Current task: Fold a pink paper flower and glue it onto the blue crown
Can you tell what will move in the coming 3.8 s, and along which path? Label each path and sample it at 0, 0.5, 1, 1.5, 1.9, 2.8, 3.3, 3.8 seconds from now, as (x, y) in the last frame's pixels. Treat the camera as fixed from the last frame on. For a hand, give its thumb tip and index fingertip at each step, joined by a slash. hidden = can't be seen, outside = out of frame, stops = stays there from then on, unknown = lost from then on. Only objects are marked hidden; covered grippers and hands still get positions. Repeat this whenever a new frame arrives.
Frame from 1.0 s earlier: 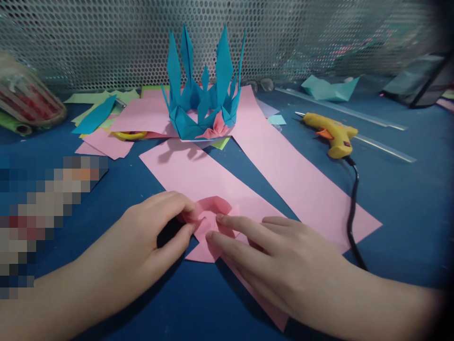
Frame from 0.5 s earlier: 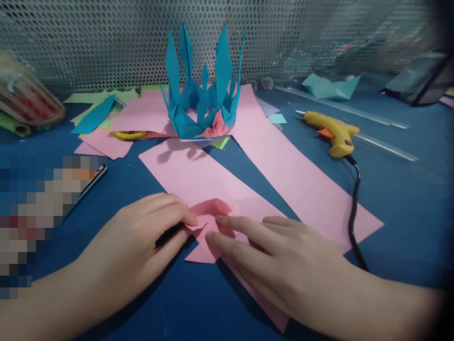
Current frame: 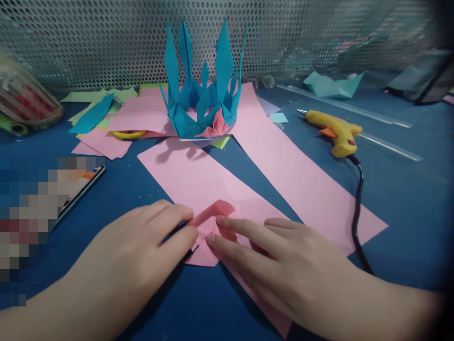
small folded pink paper: (211, 231) (213, 234) (214, 236) (215, 237) (215, 235) (216, 236) stops
left hand: (176, 234)/(190, 242) (186, 246)/(192, 254) (187, 246)/(197, 251) (190, 258)/(202, 264) (194, 284)/(211, 270) (186, 287)/(206, 276) (200, 258)/(217, 245) (200, 254)/(208, 246)
right hand: (238, 253)/(212, 240) (241, 257)/(215, 241) (236, 253)/(223, 251) (229, 255)/(221, 250) (229, 257)/(222, 250) (229, 257)/(217, 241) (231, 256)/(214, 241) (229, 260)/(211, 237)

